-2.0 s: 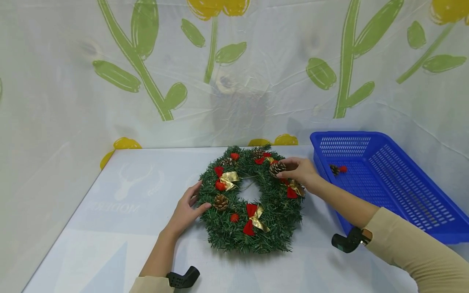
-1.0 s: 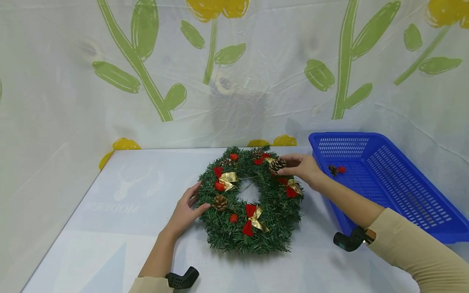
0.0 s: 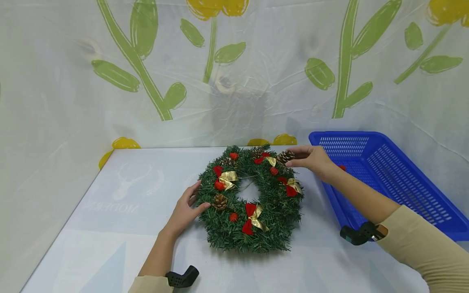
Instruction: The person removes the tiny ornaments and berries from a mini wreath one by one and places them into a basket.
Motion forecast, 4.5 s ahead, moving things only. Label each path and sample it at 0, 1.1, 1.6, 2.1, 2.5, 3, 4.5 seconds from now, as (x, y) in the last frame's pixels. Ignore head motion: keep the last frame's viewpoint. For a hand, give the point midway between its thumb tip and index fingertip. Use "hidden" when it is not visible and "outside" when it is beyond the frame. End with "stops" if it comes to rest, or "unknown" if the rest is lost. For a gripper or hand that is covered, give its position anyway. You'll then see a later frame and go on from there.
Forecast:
white-tipped pine cone: (286, 157) (296, 151) (303, 148) (310, 147) (318, 144) (326, 145) (354, 145)
right hand: (287, 157) (298, 150) (304, 147) (311, 146) (318, 143) (326, 143) (356, 142)

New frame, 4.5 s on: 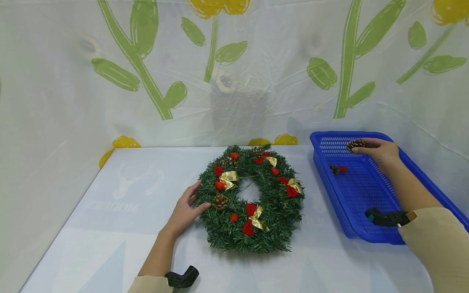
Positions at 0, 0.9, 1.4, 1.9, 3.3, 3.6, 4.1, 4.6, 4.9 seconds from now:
white-tipped pine cone: (356, 146) (363, 147) (363, 157) (362, 166) stops
right hand: (358, 142) (367, 144) (366, 154) (368, 163) unknown

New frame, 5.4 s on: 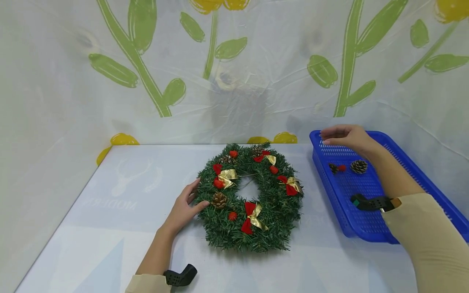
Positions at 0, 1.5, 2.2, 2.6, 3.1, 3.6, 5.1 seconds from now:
right hand: (323, 138) (286, 152) (277, 163) (276, 168) (274, 171) (274, 172) (277, 166)

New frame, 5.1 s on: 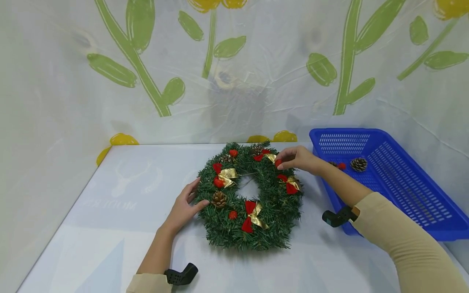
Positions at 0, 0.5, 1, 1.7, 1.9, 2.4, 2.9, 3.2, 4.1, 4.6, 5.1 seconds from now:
red berry ornament: (278, 163) (283, 159) (289, 155) (302, 148) (306, 147) (319, 146) (333, 149) (338, 151) (348, 157) (342, 166) (341, 173)
right hand: (276, 165) (281, 161) (287, 157) (299, 150) (303, 149) (316, 148) (331, 151) (335, 154) (346, 160) (341, 169) (340, 176)

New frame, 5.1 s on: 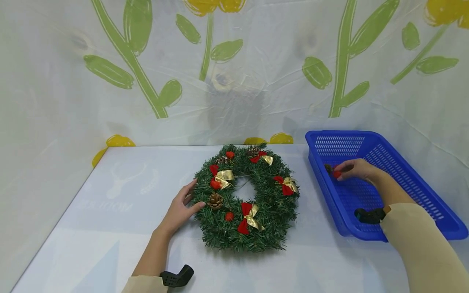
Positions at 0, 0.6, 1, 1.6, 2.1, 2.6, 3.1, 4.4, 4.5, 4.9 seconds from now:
right hand: (336, 178) (337, 181) (338, 177) (335, 170) (335, 164) (331, 162) (333, 157) (311, 175) (307, 178) (287, 188)

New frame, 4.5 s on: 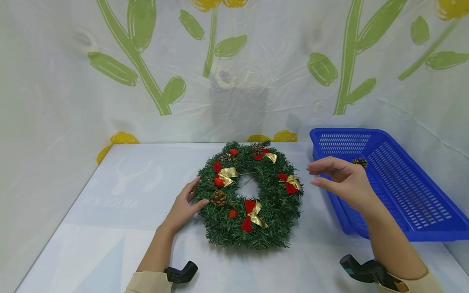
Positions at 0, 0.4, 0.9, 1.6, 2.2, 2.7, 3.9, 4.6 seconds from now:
right hand: (312, 177) (291, 186) (268, 190) (246, 200) (232, 213) (230, 215) (227, 218) (228, 213)

